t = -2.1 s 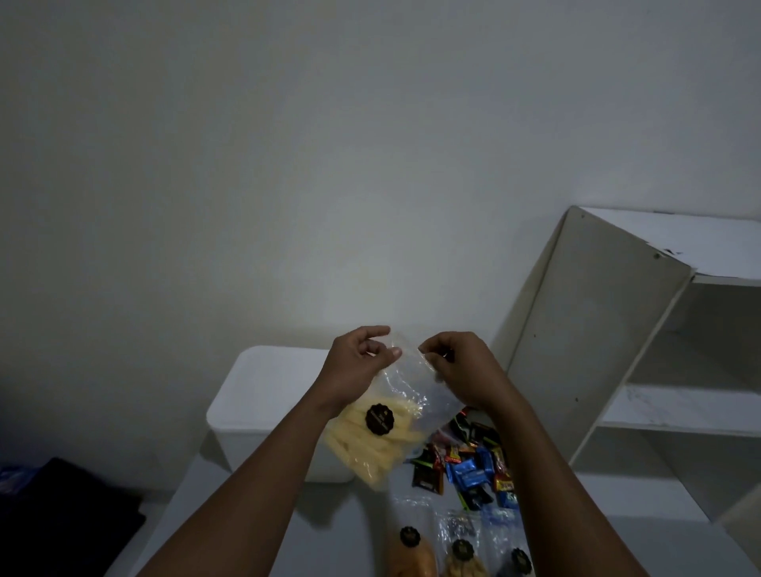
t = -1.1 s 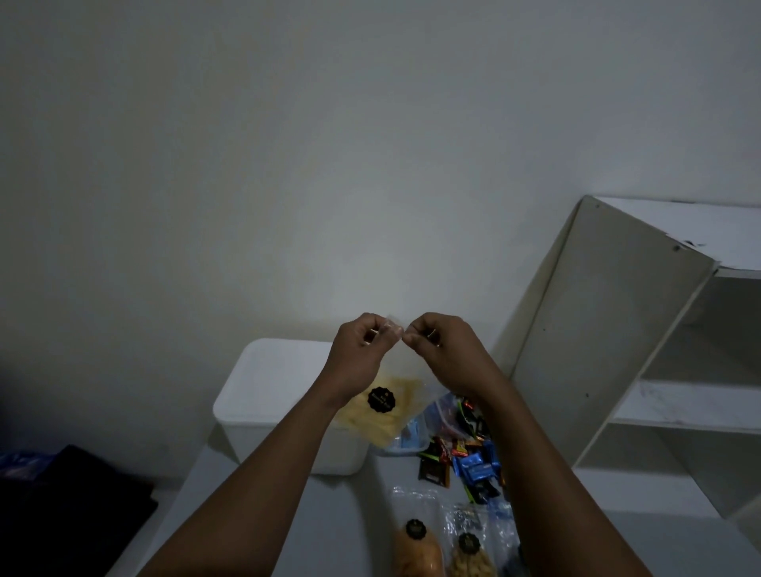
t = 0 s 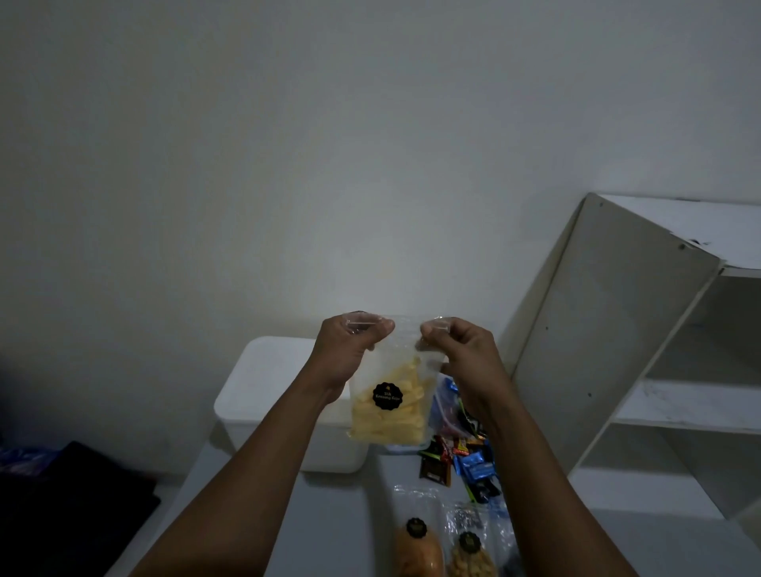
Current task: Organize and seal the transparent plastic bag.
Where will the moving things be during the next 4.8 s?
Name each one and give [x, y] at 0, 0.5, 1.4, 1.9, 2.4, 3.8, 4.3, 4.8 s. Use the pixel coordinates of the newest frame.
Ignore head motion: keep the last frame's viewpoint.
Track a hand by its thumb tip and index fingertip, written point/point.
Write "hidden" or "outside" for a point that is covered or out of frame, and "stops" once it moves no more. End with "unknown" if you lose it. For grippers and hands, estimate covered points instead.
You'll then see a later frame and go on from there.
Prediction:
clear bag of yellow snack sticks: [391, 385] [396, 381] [390, 394] [377, 386] [369, 375] [393, 388] [398, 381] [381, 395]
left hand: [393, 322]/[389, 323] [395, 320]/[390, 324] [407, 328]/[407, 338] [390, 313]/[386, 322] [370, 303]/[369, 316] [411, 341]/[404, 329] [411, 338]/[405, 361] [407, 338]/[402, 360]
right hand: [425, 327]/[420, 331] [440, 317]/[428, 318] [407, 335]/[408, 346] [403, 333]/[408, 341] [419, 341]/[436, 367] [422, 334]/[413, 347] [415, 345]/[404, 350] [411, 346]/[404, 355]

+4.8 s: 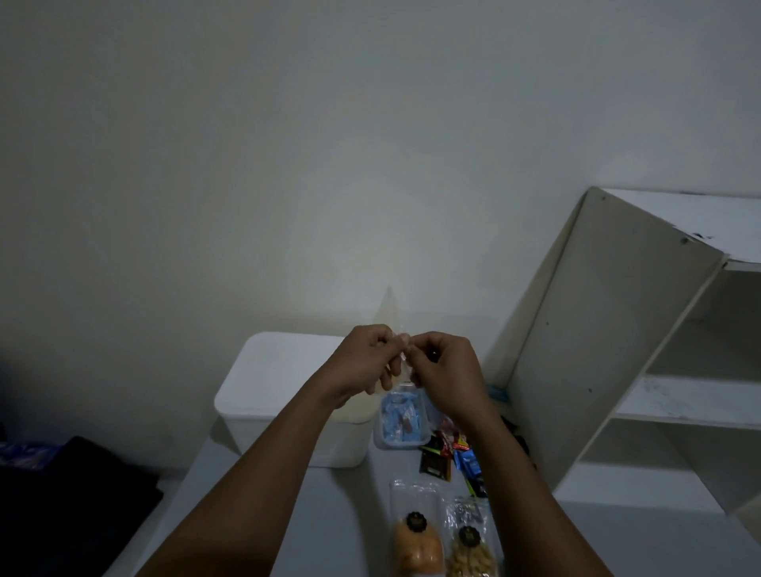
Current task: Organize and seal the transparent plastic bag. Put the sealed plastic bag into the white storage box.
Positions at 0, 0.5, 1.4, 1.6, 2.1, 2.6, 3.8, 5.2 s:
clear bag of yellow snack sticks: [380, 390] [385, 391] [435, 472] [454, 520] [453, 522] [441, 532] stops
white storage box lid: [288, 374] [288, 374] [288, 374] [288, 374] [288, 374] [296, 379] [303, 346] [276, 533]
left hand: [406, 333]/[402, 355] [397, 338]/[394, 360] [422, 444]/[420, 454] [440, 491]/[431, 487] [444, 511]/[439, 483] [362, 419]/[343, 391] [323, 366]/[318, 345] outside/[184, 531]
right hand: [410, 341]/[403, 350] [410, 351]/[403, 363] [477, 430]/[468, 442] [475, 510]/[476, 503] [467, 488]/[473, 479] [366, 430]/[373, 389] [366, 347]/[361, 354] outside/[356, 559]

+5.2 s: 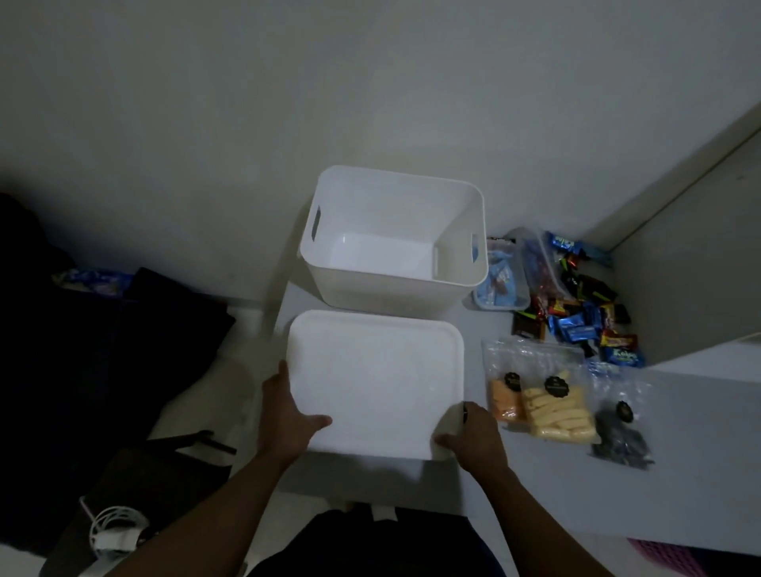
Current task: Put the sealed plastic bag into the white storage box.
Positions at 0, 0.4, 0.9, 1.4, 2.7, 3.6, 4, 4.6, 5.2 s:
clear bag of yellow snack sticks: [556, 399] [556, 399] [556, 399] [574, 401] [557, 294] [415, 235] [430, 229] [444, 239] [450, 242]
clear bag of dark snacks: [622, 422] [622, 422] [622, 422] [614, 419] [608, 271] [437, 249] [440, 253] [445, 261] [452, 262]
left hand: [335, 424]/[291, 378] [332, 415]/[309, 377] [416, 382]/[398, 363] [614, 412]/[551, 373] [590, 269]/[569, 265] [423, 221]/[409, 216] [434, 234]/[419, 229] [450, 203]/[449, 219] [462, 209]/[450, 209]
right hand: [435, 440]/[457, 410] [439, 430]/[454, 397] [504, 392]/[508, 377] [621, 429]/[634, 432] [642, 260]/[638, 271] [442, 226]/[441, 243] [438, 246]/[436, 249] [462, 216]/[468, 198] [501, 223]/[501, 213]

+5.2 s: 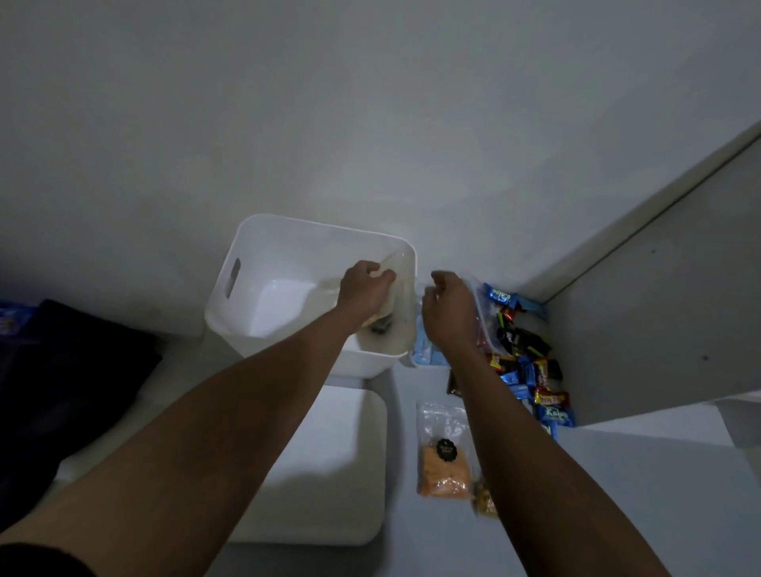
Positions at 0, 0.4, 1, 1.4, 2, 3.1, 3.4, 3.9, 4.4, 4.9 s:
clear bag of yellow snack sticks: [386, 295] [368, 292] stops
clear bag of orange snacks: [444, 456] [444, 456] [461, 481] [468, 451] [470, 305] [347, 336] [353, 338] [357, 339] [373, 334] [373, 334]
clear bag of brown nuts: [484, 497] [484, 497] [494, 483] [524, 432] [523, 290] [366, 335] [374, 335] [375, 335] hidden hidden
clear container of light blue candies: [427, 339] [427, 339] [427, 339] [427, 339] [427, 339] [427, 339] [427, 339] [427, 339] [427, 339] [446, 331]
left hand: [392, 270]/[382, 267] [504, 365]/[488, 358] [478, 479]/[444, 448] [484, 442]/[453, 410] [473, 267]/[457, 279] [364, 322]/[361, 338] [364, 332]/[362, 340] [355, 332]/[361, 334] [411, 252]/[406, 251] [462, 317]/[435, 303]
right hand: [432, 288]/[433, 276] [506, 396]/[503, 400] [503, 473]/[520, 460] [535, 420]/[532, 411] [540, 270]/[532, 275] [361, 327]/[374, 323] [378, 318]/[385, 303] [383, 318]/[389, 310] [463, 305]/[454, 305] [495, 319]/[493, 333]

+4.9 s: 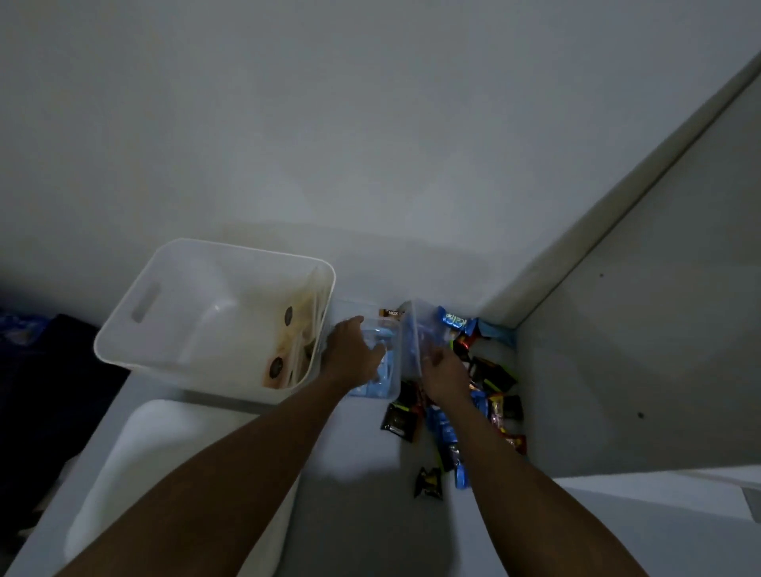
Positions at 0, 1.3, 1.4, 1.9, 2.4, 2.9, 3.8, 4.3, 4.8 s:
clear container of light blue candies: [377, 359] [379, 352] [379, 354] [363, 379] [324, 458] [333, 493] [412, 362] [255, 249] [208, 311]
clear container of red and blue candies: [426, 337] [433, 351] [435, 355] [443, 401] [342, 502] [341, 528] hidden hidden [241, 331]
left hand: [383, 347]/[363, 329] [378, 364]/[379, 353] [380, 365]/[378, 355] [355, 397]/[348, 379] [296, 481]/[296, 463] [304, 523]/[301, 498] [390, 381]/[372, 320] [236, 273]/[193, 214] [191, 324]/[180, 279]
right hand: [426, 349]/[426, 364] [460, 361]/[464, 360] [464, 365]/[468, 364] [468, 432]/[472, 434] [369, 517]/[361, 527] [350, 519]/[354, 535] [431, 373]/[468, 344] [247, 269]/[301, 216] [192, 340]/[202, 309]

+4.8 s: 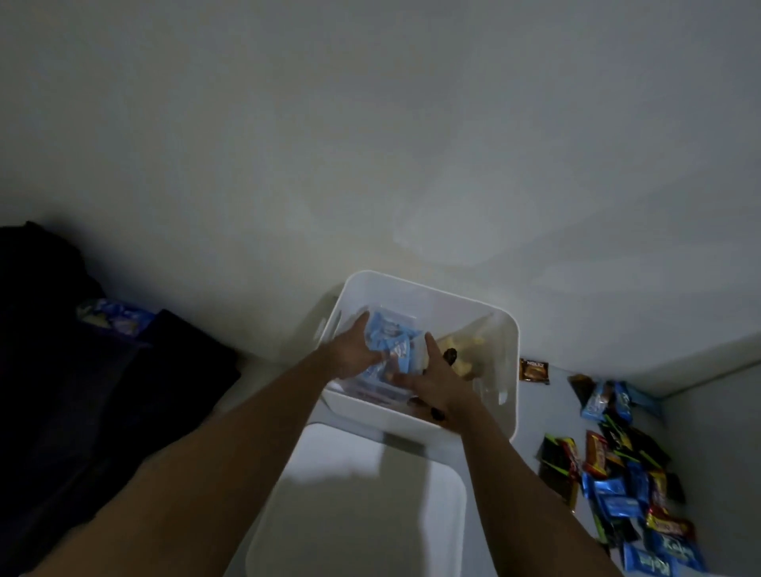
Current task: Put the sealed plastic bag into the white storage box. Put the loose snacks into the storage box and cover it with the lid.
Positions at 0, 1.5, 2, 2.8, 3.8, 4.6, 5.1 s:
clear container of light blue candies: [388, 345] [369, 353] stops
clear container of red and blue candies: [402, 366] [386, 366] stops
bunch of wrapped snacks: [618, 482] [618, 482] [618, 482] [619, 474] [610, 475] [597, 466] [599, 459]
left hand: [383, 359]/[365, 310] [355, 330]/[347, 300] [563, 379]/[555, 340] [629, 502]/[602, 454] [589, 507]/[587, 470] [574, 508]/[582, 474] [583, 479]/[586, 457]
right hand: [393, 377]/[403, 347] [374, 367]/[413, 328] [584, 380]/[594, 373] [610, 527]/[635, 481] [617, 518]/[633, 464] [609, 509]/[611, 460] [607, 515]/[610, 471]

